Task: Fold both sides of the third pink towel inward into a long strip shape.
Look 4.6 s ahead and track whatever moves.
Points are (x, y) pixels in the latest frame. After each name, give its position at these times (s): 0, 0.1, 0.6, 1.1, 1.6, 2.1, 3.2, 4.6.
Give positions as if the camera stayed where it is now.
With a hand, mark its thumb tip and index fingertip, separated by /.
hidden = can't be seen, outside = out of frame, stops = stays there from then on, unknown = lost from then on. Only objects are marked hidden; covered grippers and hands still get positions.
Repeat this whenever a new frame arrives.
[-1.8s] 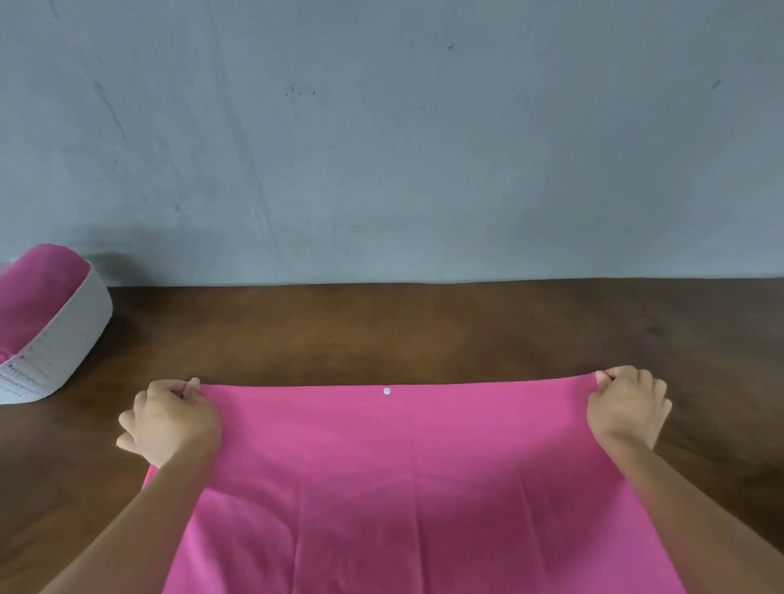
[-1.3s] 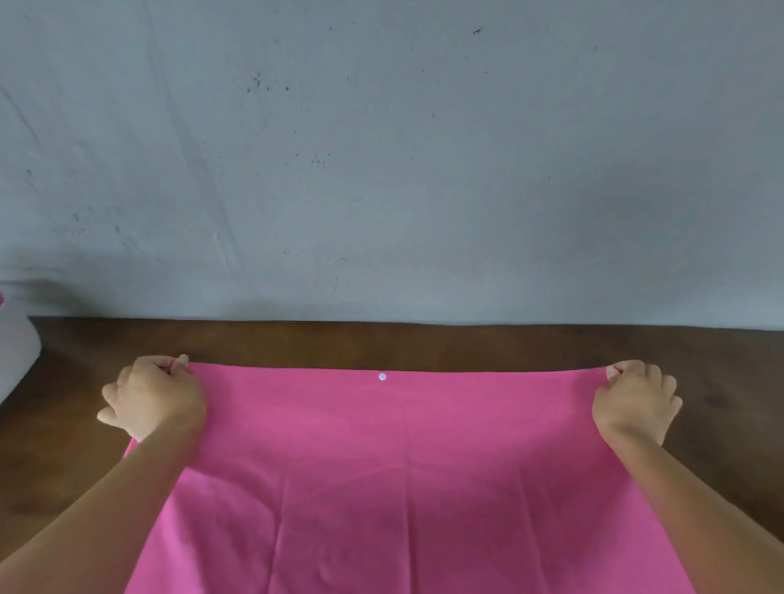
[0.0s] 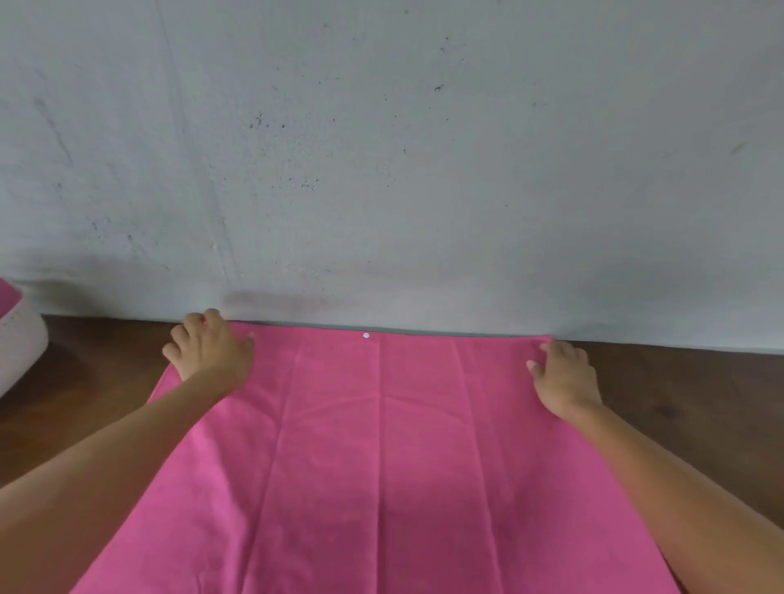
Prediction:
pink towel with white snap button: (380, 490) outside outside outside outside outside outside outside
left hand: (250, 336)/(210, 323) (286, 356)/(256, 337) (416, 528)/(409, 457) (412, 529)/(405, 460) (463, 547)/(468, 500) outside outside outside
right hand: (533, 361)/(545, 348) (523, 379)/(537, 364) (567, 505)/(593, 466) outside outside outside outside unknown

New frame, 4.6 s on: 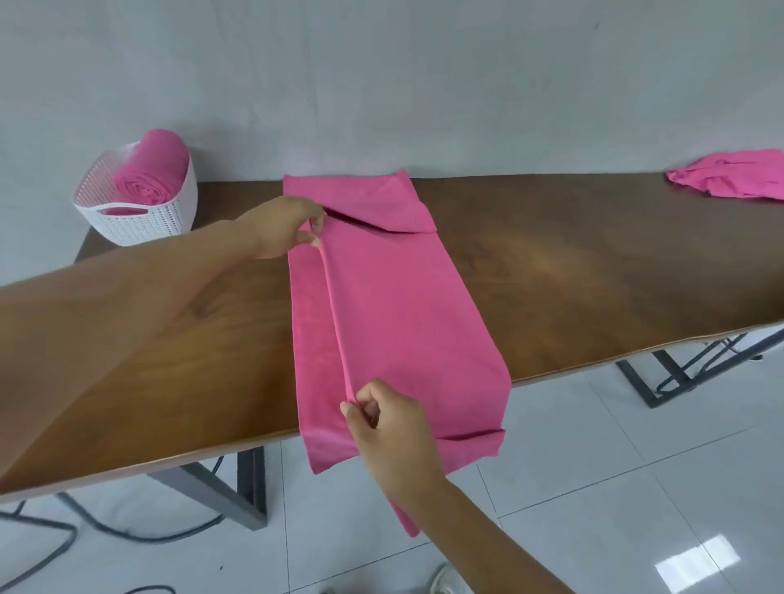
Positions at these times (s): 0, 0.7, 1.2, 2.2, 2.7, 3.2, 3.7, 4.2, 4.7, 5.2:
pink towel with white snap button: (392, 331) (377, 326) (377, 326) (377, 326) (380, 322) (385, 320) (385, 320) (385, 320) (371, 318) (370, 274)
left hand: (312, 245)/(311, 238) (346, 331)/(345, 313) (407, 363)/(393, 338) (405, 361)/(391, 337) (403, 360)/(391, 338) (403, 361)/(389, 338) (404, 358)/(389, 341) (405, 268)/(387, 261) (411, 250)/(401, 237) (392, 204)/(374, 196)
right hand: (346, 405)/(361, 423) (401, 434)/(395, 429) (473, 418)/(475, 412) (476, 469)/(472, 463) (483, 493)/(467, 473) (485, 473)/(482, 478) (533, 370)/(520, 361) (482, 306)/(472, 292) (457, 277)/(450, 266) (427, 204)/(428, 168)

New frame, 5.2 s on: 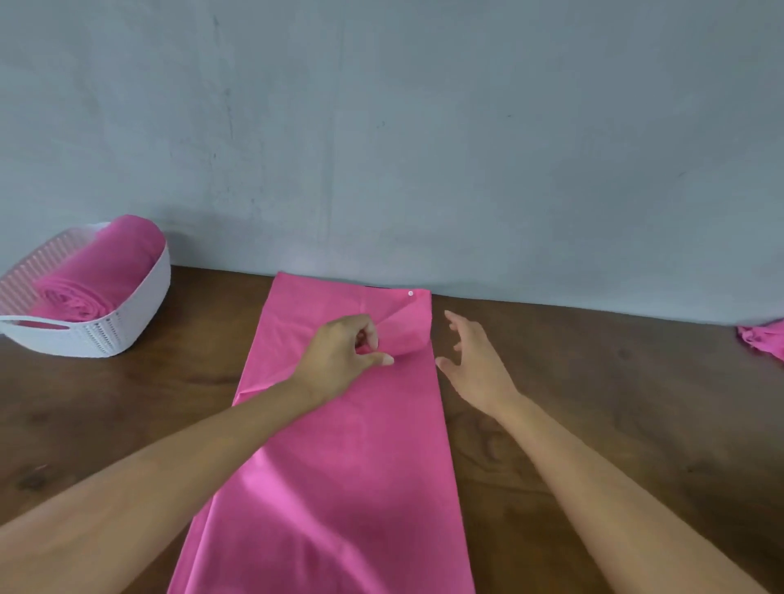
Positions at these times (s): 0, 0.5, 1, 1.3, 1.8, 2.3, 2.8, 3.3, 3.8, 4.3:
pink towel with white snap button: (337, 472) (343, 448) (339, 446) (340, 436) (342, 440) (340, 427) (338, 454) (340, 531) outside outside
left hand: (391, 363)/(368, 351) (336, 334)/(331, 305) (309, 292)/(308, 294) (292, 281)/(275, 270) (285, 281)/(271, 288) (288, 259)/(278, 262) (263, 299)/(257, 296) (262, 407)/(252, 406) (268, 526)/(256, 522) outside
right hand: (440, 358)/(449, 312) (432, 329)/(420, 309) (422, 311)/(424, 301) (408, 304)/(413, 297) (411, 310)/(411, 296) (430, 301)/(435, 304) (452, 327)/(450, 325) (447, 446)/(441, 438) (485, 527)/(474, 514) outside

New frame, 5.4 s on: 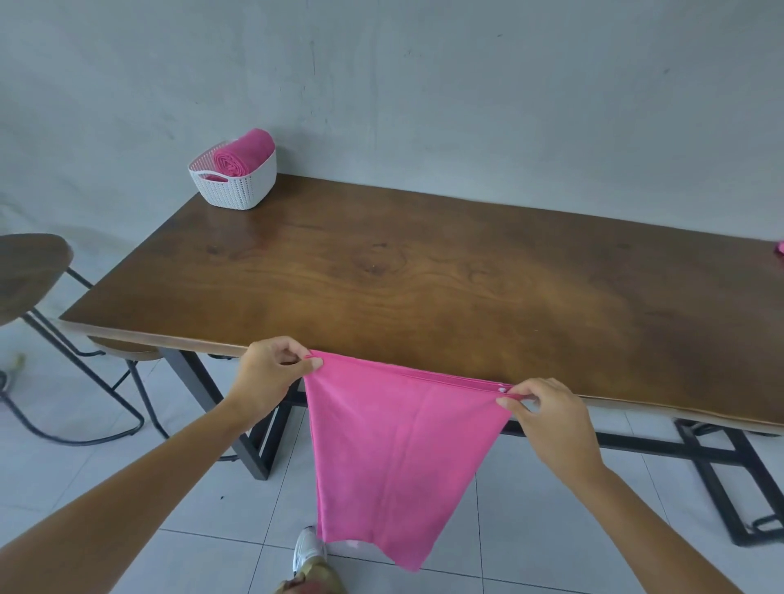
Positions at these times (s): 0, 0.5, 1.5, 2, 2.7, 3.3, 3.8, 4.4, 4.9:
pink towel with white snap button: (394, 451) (399, 414) (400, 378) (410, 367) (423, 308) (421, 288) (418, 295) (418, 310) (418, 310)
left hand: (322, 364)/(310, 367) (322, 338)/(310, 333) (335, 263)/(328, 265) (348, 243)/(338, 247) (367, 201)/(357, 206) (376, 188)/(369, 183) (419, 218)/(415, 210) (433, 231)/(425, 217) (433, 232)/(425, 221)
right hand: (502, 400)/(507, 405) (500, 370)/(501, 375) (476, 282)/(483, 289) (479, 260)/(485, 270) (481, 213)/(489, 222) (485, 200)/(492, 204) (482, 202)/(490, 204) (464, 235)/(474, 230) (476, 290)/(494, 284)

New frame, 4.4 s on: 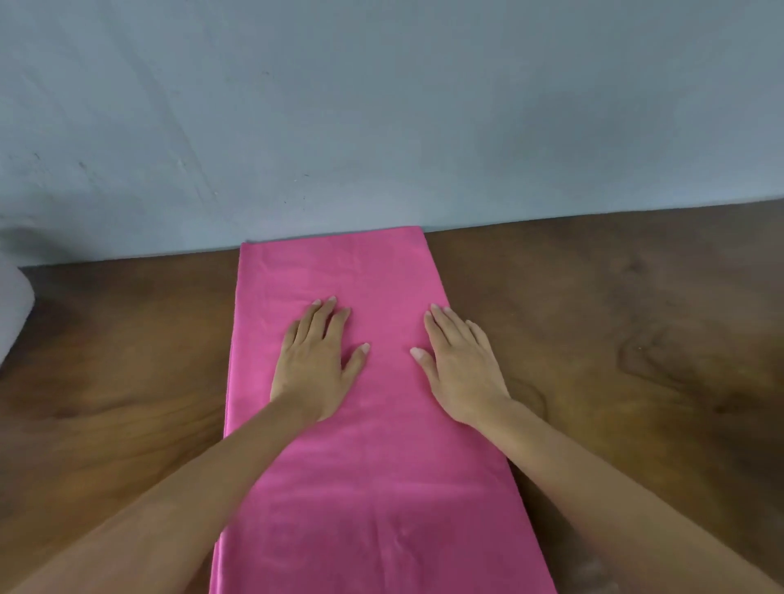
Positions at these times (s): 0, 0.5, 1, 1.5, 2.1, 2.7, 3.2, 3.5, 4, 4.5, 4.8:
pink towel with white snap button: (368, 447) (368, 447) (368, 447) (368, 447) (374, 473) (379, 516) outside outside outside stops
left hand: (363, 342)/(342, 306) (363, 344)/(344, 313) (362, 347)/(343, 317) (418, 393)/(425, 360) (476, 424)/(483, 429) (476, 442)/(448, 385) (442, 434)/(409, 365) (348, 478)/(318, 384) (138, 556)/(149, 477) outside/(295, 532) outside/(298, 550)
right hand: (417, 345)/(429, 311) (476, 518)/(494, 453) outside outside outside outside outside outside outside outside outside

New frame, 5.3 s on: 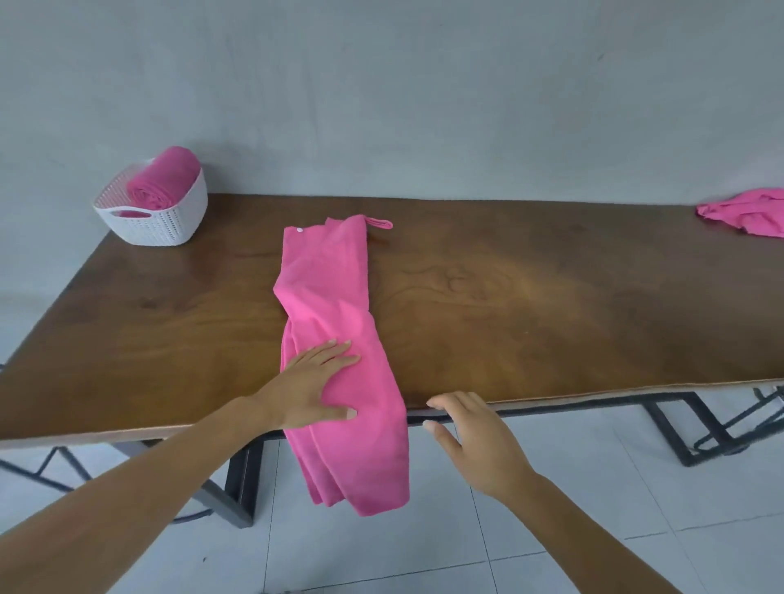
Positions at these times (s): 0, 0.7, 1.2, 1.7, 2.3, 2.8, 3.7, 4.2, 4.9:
pink towel with white snap button: (337, 358) (335, 347) (336, 335) (324, 300) (323, 290) (337, 295) (325, 270) (325, 275) (331, 348)
left hand: (356, 410)/(360, 353) (277, 267)/(268, 265) (300, 244)/(289, 252) (329, 234)/(323, 235) (319, 212)/(318, 220) (342, 232)/(323, 233) (327, 194)/(328, 195) (331, 174)/(323, 184) (328, 297)/(314, 301)
right hand: (429, 419)/(428, 404) (385, 321)/(385, 314) (375, 283)/(377, 279) (364, 226)/(356, 204) (367, 222)/(359, 226) (371, 225)/(365, 228) (377, 213)/(375, 216) (384, 193)/(393, 202) (383, 317)/(387, 320)

